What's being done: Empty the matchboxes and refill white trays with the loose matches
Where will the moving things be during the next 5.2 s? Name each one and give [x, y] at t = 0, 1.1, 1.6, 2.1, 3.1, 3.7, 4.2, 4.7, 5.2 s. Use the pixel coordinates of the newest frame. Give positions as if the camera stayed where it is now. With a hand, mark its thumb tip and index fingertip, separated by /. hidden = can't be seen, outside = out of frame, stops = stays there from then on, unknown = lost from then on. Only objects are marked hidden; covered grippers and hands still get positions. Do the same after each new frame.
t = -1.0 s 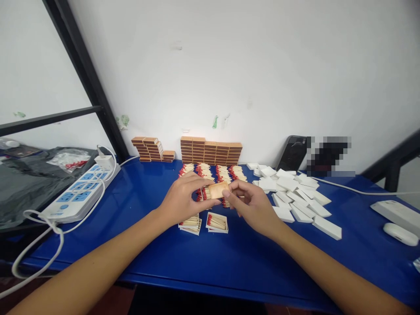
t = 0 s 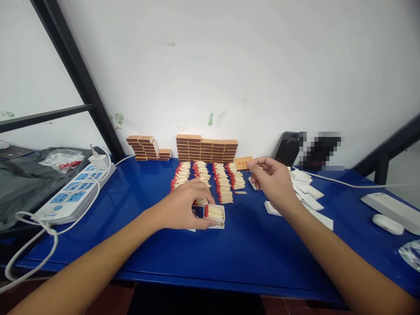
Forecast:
orange matchbox sleeve: [243, 163] [208, 138] stops
white matchbox tray: [214, 213] [212, 215] [212, 215] [214, 214] [243, 193] [241, 187] [240, 188] [241, 188] [250, 185]
left hand: [216, 224]/[216, 209] [185, 167]/[186, 170] [194, 174]/[195, 177] [194, 173]/[196, 173] [192, 172]/[194, 173] [191, 170]/[194, 172] [193, 171]/[195, 172] stops
right hand: [244, 161]/[250, 167] [208, 140]/[213, 133] [208, 144]/[210, 140] [213, 230]/[213, 210] [245, 197]/[243, 194] [245, 187]/[248, 187] [242, 183]/[240, 183] [239, 194]/[238, 185] [248, 193]/[248, 185]

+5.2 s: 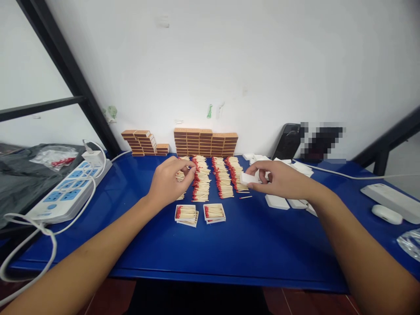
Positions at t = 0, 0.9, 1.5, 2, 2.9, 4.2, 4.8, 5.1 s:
white matchbox tray: [250, 179] [248, 193] [283, 173] hidden hidden hidden hidden hidden
white matchbox tray: [214, 212] [214, 212] [214, 212] [214, 212] [246, 194] [244, 187] [249, 181] [283, 170]
right hand: [249, 187]/[248, 179] [248, 199]/[246, 191] [272, 179]/[275, 170] [217, 224]/[211, 206] [249, 201]/[246, 192] [244, 193]/[240, 184] [250, 186]/[250, 177] [273, 177]/[275, 168]

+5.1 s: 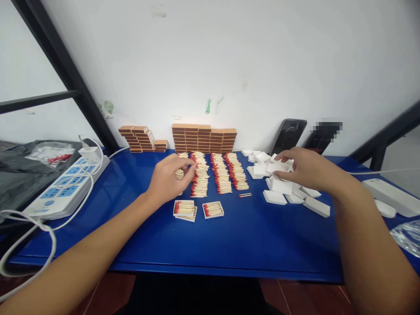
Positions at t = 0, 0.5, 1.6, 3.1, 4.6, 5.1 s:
white matchbox tray: [213, 209] [213, 209] [242, 210] [246, 189] [246, 194] [246, 194]
right hand: [271, 172]/[273, 163] [247, 190]/[247, 186] [246, 219]/[243, 208] [255, 197]/[246, 191] [239, 184]/[240, 186] [244, 178]/[245, 179]

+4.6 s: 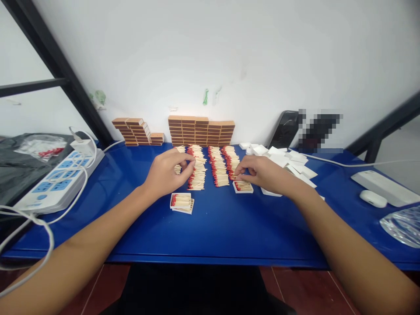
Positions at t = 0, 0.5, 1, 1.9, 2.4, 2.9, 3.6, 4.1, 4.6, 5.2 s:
white matchbox tray: [243, 186] [243, 186] [243, 186] [242, 186] [241, 183] [241, 180] [239, 176] [240, 178] [244, 176] [256, 163]
right hand: [236, 176]/[237, 178] [240, 170]/[242, 172] [238, 157]/[243, 158] [245, 195]/[244, 181] [249, 188]/[243, 183] [245, 182]/[242, 183] [243, 173]/[242, 172] [241, 183]/[239, 174] [243, 183]/[244, 172] [256, 154]/[248, 161]

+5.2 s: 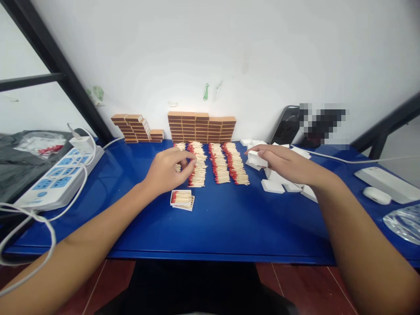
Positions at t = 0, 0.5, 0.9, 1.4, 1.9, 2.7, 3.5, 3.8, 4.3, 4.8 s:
white matchbox tray: [181, 198] [181, 198] [181, 198] [181, 198] [181, 198] [158, 152] [158, 149] stops
left hand: [194, 161]/[196, 163] [194, 161]/[196, 162] [193, 161]/[196, 163] [194, 161]/[196, 163] [193, 161]/[195, 162] [155, 136]/[158, 144] [158, 153]/[161, 152] [156, 148]/[160, 151] [157, 142]/[159, 150] [157, 143]/[154, 154]
right hand: [258, 150]/[250, 158] [277, 140]/[279, 149] [261, 153]/[262, 153] [246, 180]/[248, 177] [214, 185]/[216, 182] [160, 160]/[163, 153] [159, 154]/[162, 150] [161, 155]/[164, 153] [157, 146]/[165, 151] [159, 145]/[165, 148]

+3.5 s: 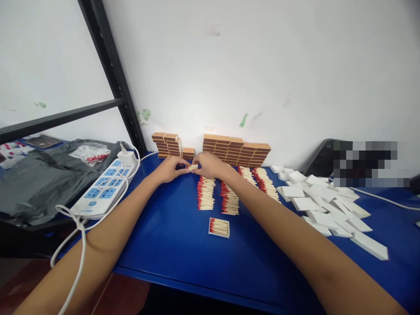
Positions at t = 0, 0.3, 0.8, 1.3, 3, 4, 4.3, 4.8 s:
white matchbox tray: [192, 167] [193, 168] [192, 166] [192, 165] [219, 135] hidden hidden hidden
white matchbox tray: [219, 227] [219, 227] [219, 227] [219, 227] [219, 227] [219, 227] [218, 226] [218, 238]
left hand: [192, 171]/[192, 169] [191, 166]/[192, 168] [192, 160]/[191, 167] [191, 160]/[186, 170] [195, 169]/[199, 159] [194, 167]/[196, 163] [186, 164]/[193, 161] [180, 163]/[190, 155]
right hand: [192, 171]/[194, 167] [193, 173]/[195, 171] [190, 163]/[196, 168] [192, 163]/[196, 165] [220, 141]/[220, 137] [293, 149]/[293, 146] [222, 231]/[216, 210] [214, 242]/[211, 235]

